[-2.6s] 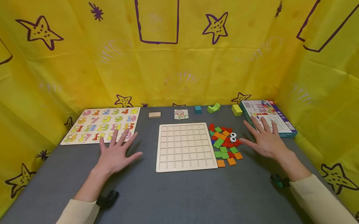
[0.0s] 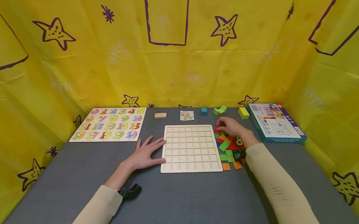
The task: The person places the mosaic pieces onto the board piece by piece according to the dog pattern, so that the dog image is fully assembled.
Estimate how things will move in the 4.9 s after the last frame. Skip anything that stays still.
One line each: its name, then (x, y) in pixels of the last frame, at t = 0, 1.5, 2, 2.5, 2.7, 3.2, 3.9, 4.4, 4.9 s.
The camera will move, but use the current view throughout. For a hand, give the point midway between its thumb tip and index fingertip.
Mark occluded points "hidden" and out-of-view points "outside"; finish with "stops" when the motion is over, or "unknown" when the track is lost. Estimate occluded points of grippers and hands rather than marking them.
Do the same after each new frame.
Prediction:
red quarter-circle mosaic tile: (218, 128) (188, 127) (177, 127) stops
right hand: (216, 128) (187, 126) (176, 126) (174, 128) (173, 129) (173, 130) (186, 124) (206, 124) (219, 128)

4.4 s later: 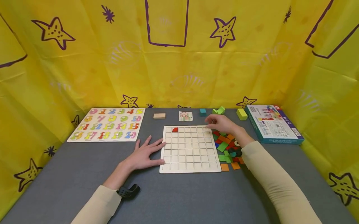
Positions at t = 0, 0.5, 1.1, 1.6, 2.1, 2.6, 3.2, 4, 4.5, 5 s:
orange square mosaic tile: (231, 137) (231, 137) (231, 137) (231, 136) (232, 134) (219, 131) (200, 127) (182, 128) (180, 129) (180, 130)
right hand: (204, 125) (218, 129) (228, 137) (229, 138) (231, 136) (217, 130) (198, 125) (180, 126) stops

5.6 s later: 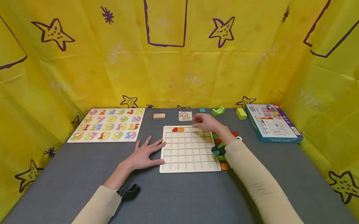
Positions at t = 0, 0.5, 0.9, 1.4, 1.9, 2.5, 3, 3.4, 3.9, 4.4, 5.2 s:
red quarter-circle mosaic tile: (228, 132) (228, 132) (228, 132) (228, 132) (227, 132) (228, 129) (219, 126) (208, 127) (199, 128) (189, 127) (187, 129)
right hand: (191, 124) (207, 124) (217, 124) (224, 129) (225, 133) (226, 129) (217, 126) (205, 126) (195, 127) (186, 127) (183, 129)

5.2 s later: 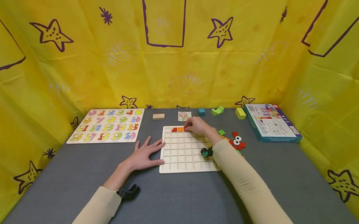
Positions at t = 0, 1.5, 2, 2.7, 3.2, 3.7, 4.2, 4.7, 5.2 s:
red quarter-circle mosaic tile: (215, 132) (215, 132) (215, 132) (214, 132) (209, 128) (195, 130) (180, 131) (171, 133) (168, 135)
right hand: (183, 129) (208, 126) (212, 130) (213, 133) (206, 128) (193, 129) (179, 131) (168, 132) (165, 134)

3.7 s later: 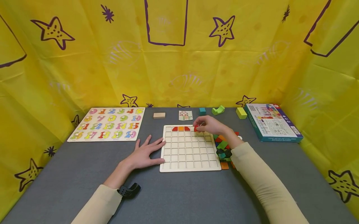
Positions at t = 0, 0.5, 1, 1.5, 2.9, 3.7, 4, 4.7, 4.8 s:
red quarter-circle mosaic tile: (196, 129) (180, 130) (172, 132) (169, 134) stops
right hand: (193, 128) (179, 130) (169, 131) (165, 133) (166, 133) (194, 126) (206, 127) (224, 129) (224, 130)

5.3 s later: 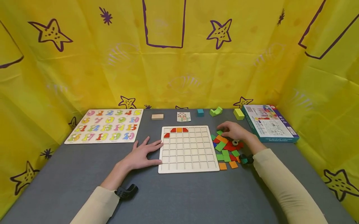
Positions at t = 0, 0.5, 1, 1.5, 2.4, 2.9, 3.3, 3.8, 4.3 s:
green square mosaic tile: (220, 133) (220, 132) (216, 129) (195, 129) (173, 138) (167, 140) stops
right hand: (218, 132) (219, 133) (214, 127) (192, 128) (169, 136) (164, 139) (163, 141) (164, 142) (174, 136)

